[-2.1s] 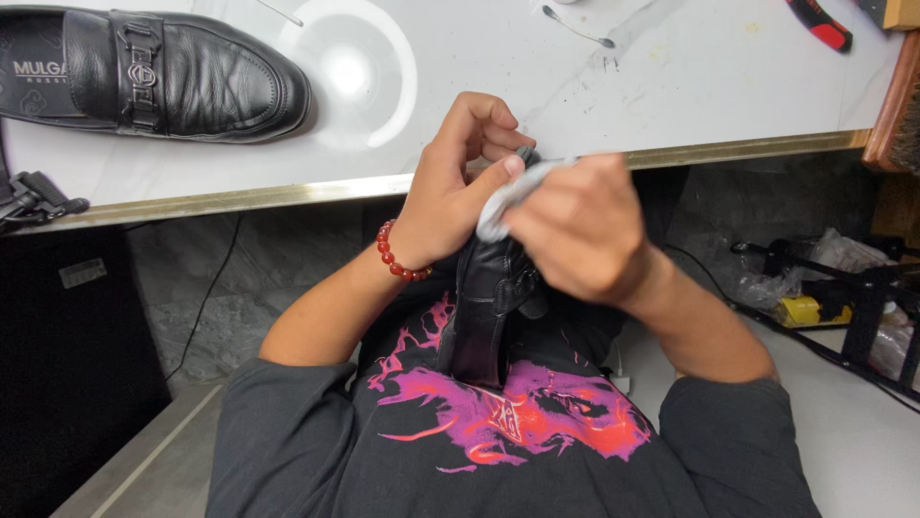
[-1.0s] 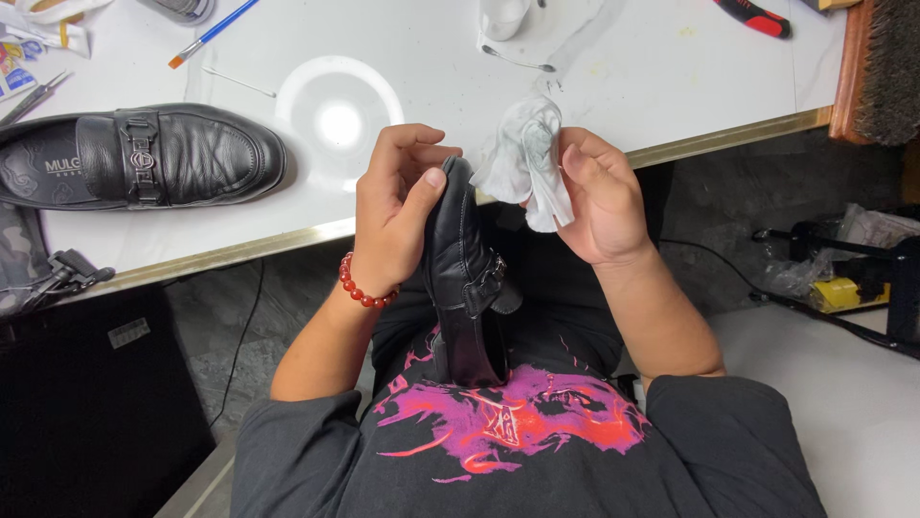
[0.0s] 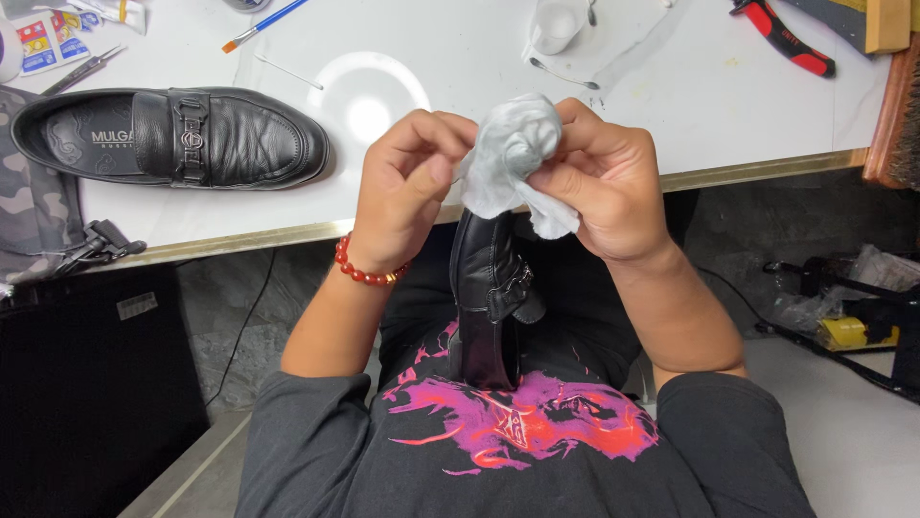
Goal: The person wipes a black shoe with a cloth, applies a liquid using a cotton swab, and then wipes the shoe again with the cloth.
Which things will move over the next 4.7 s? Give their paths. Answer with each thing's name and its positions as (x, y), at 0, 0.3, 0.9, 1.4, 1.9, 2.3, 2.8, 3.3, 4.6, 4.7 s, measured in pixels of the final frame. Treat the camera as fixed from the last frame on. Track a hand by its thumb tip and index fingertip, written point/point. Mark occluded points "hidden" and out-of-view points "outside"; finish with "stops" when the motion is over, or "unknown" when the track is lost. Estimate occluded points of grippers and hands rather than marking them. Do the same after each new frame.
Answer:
white cloth: (513, 161) (484, 164) (556, 199) (564, 227) (531, 246) (528, 249) (602, 233) (536, 219) (524, 266) (500, 295)
left hand: (434, 155)/(452, 158) (450, 172)/(448, 160) (518, 276)/(524, 274) (546, 224)/(538, 174) (513, 210)/(502, 199) (512, 203)/(511, 189) (379, 180)/(382, 138) (460, 218)/(509, 201) (501, 247)/(516, 193) (501, 244)/(511, 195)
right hand: (535, 170)/(528, 153) (535, 156)/(535, 144) (621, 129)/(629, 131) (603, 155)/(608, 161) (555, 231)/(557, 221) (562, 243)/(561, 234) (628, 217)/(638, 207) (546, 206)/(531, 189) (500, 302)/(489, 288) (484, 330)/(471, 316)

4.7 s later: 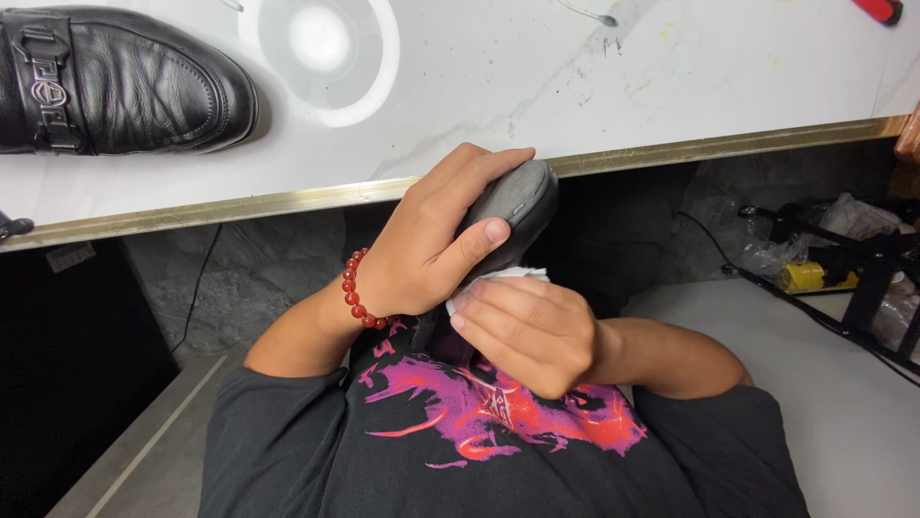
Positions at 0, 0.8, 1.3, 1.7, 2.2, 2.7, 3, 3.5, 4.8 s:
black leather loafer: (492, 259) (478, 276) (473, 261) (482, 253) (486, 255) (480, 252) stops
white cloth: (496, 282) (532, 211) (491, 269) (578, 311) (552, 273) (546, 266) (540, 260) (535, 266) (482, 262)
left hand: (504, 226)/(518, 159) (502, 211)/(506, 152) (494, 196)/(491, 153) (475, 154)/(492, 130) (500, 170)/(496, 140) (499, 169)/(491, 139) (501, 169)/(489, 135) (504, 170)/(491, 136) (482, 173)/(486, 145)
right hand: (475, 321)/(461, 308) (539, 234)/(530, 224) (478, 304)/(473, 294) (585, 296)/(558, 277) (488, 265)/(501, 253) (487, 254)/(493, 242) (495, 248)/(509, 215) (489, 245)/(504, 231) (471, 307)/(453, 292)

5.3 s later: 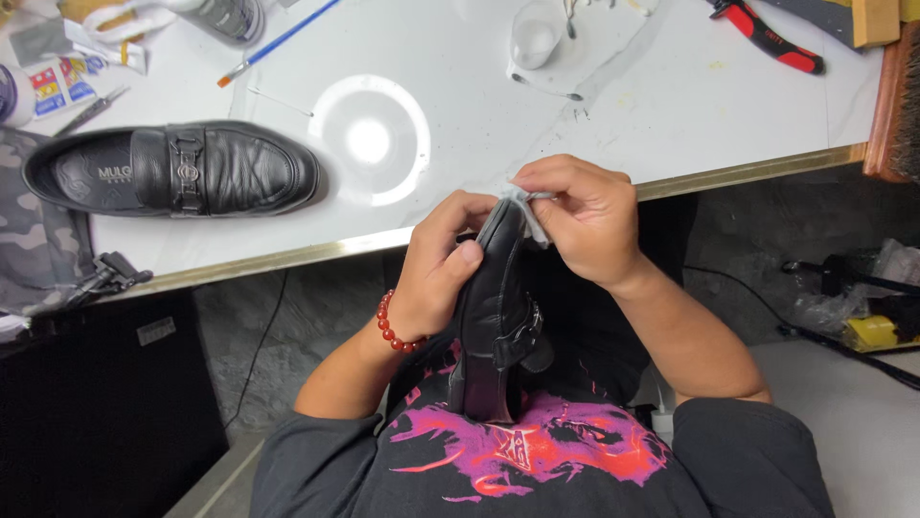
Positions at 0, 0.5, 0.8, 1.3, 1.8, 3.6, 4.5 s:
black leather loafer: (496, 307) (491, 316) (497, 317) (476, 304) (465, 305) hidden (425, 191)
white cloth: (528, 210) (524, 245) (538, 224) (503, 229) (474, 243) (510, 262) (538, 264)
left hand: (477, 249)/(504, 209) (457, 243)/(502, 214) (431, 226)/(492, 198) (411, 225)/(457, 193) (467, 204)/(480, 200) unknown
right hand: (535, 191)/(522, 183) (531, 232)/(525, 222) (537, 216)/(531, 205) (513, 224)/(504, 210) (486, 282)/(468, 269) (507, 275)/(495, 273) (555, 268)/(551, 266)

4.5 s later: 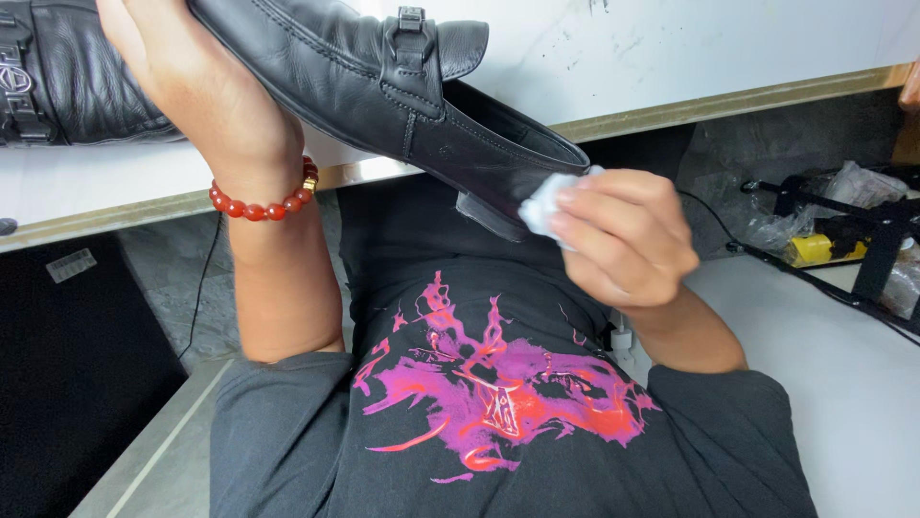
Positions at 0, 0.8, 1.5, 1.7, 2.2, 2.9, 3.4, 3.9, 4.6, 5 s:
black leather loafer: (395, 94) (367, 82) (380, 100) (398, 95) (413, 174) (452, 266) (426, 182) (409, 108) (404, 92) (381, 91)
white cloth: (551, 203) (617, 188) (520, 163) (492, 170) (596, 221) (493, 130) outside (805, 27) stops
left hand: outside outside (136, 11)/outside (122, 32)/outside (207, 60)/outside (378, 27)/(422, 40) outside outside (259, 214)/(268, 240) (324, 226)/(312, 225)
right hand: (570, 206)/(569, 208) (626, 181)/(626, 178) (529, 170)/(529, 152) (523, 159)/(516, 155) (556, 257)/(566, 261) (523, 127)/(507, 117) (756, 34)/outside (459, 169)/(515, 46) (456, 158)/(479, 90) (530, 103)/(533, 81)

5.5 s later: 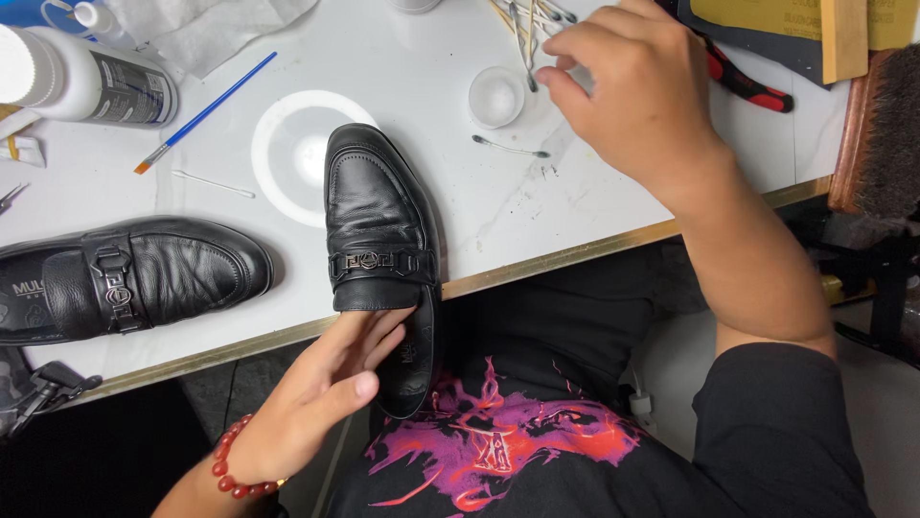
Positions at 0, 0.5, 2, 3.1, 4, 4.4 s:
black leather loafer: (382, 262) (398, 258) (390, 225) (386, 210) (391, 271) (389, 269)
wooden cotton swab: hidden hidden (539, 65) hidden (464, 226) (463, 241)
left hand: (379, 371)/(395, 285) (399, 306)/(411, 336) (351, 245)/(412, 223) (325, 199)/(385, 157) (346, 278)/(404, 244) (341, 278)/(401, 244)
right hand: (558, 65)/(561, 53) (585, 9)/(590, 2) (552, 36)/(555, 10) (492, 102)/(490, 97) (468, 211)/(467, 210) (467, 226)/(466, 222)

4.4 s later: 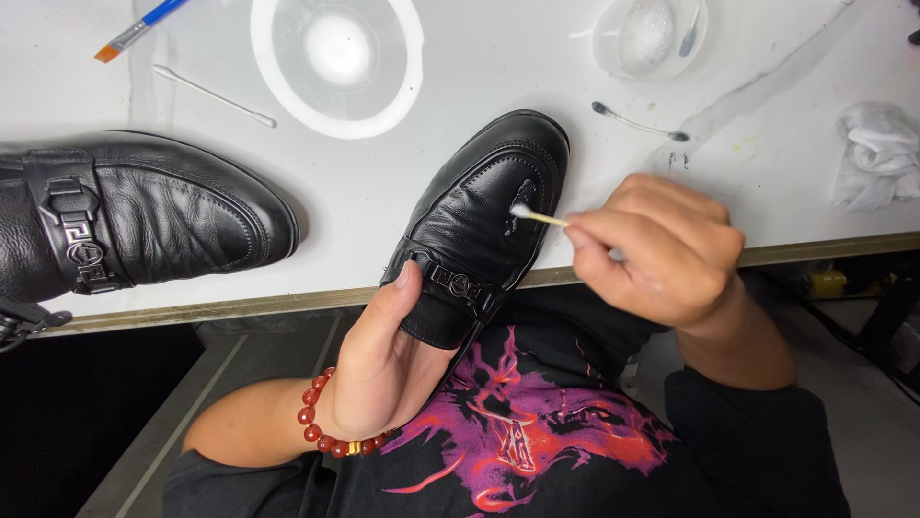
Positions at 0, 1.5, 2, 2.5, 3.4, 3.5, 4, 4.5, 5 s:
black leather loafer: (466, 252) (464, 256) (464, 255) (499, 270) (516, 254) stops
wooden cotton swab: (551, 220) (566, 203) (567, 191) (611, 208) (625, 209) (608, 223) (597, 248) (591, 258) (595, 265)
left hand: (409, 261)/(484, 218) (418, 265)/(482, 223) (411, 259)/(481, 218) (459, 254)/(521, 243) (478, 233)/(543, 240) (479, 235)/(543, 241) (486, 244)/(552, 256) (471, 238)/(535, 248) (471, 236)/(539, 239)
right hand: (578, 214)/(585, 213) (590, 195)/(594, 201) (605, 186)/(610, 190) (641, 204)/(644, 206) (655, 216)/(658, 204) (636, 234)/(638, 220) (621, 253)/(627, 246) (616, 265)/(624, 252) (615, 273)/(626, 263)

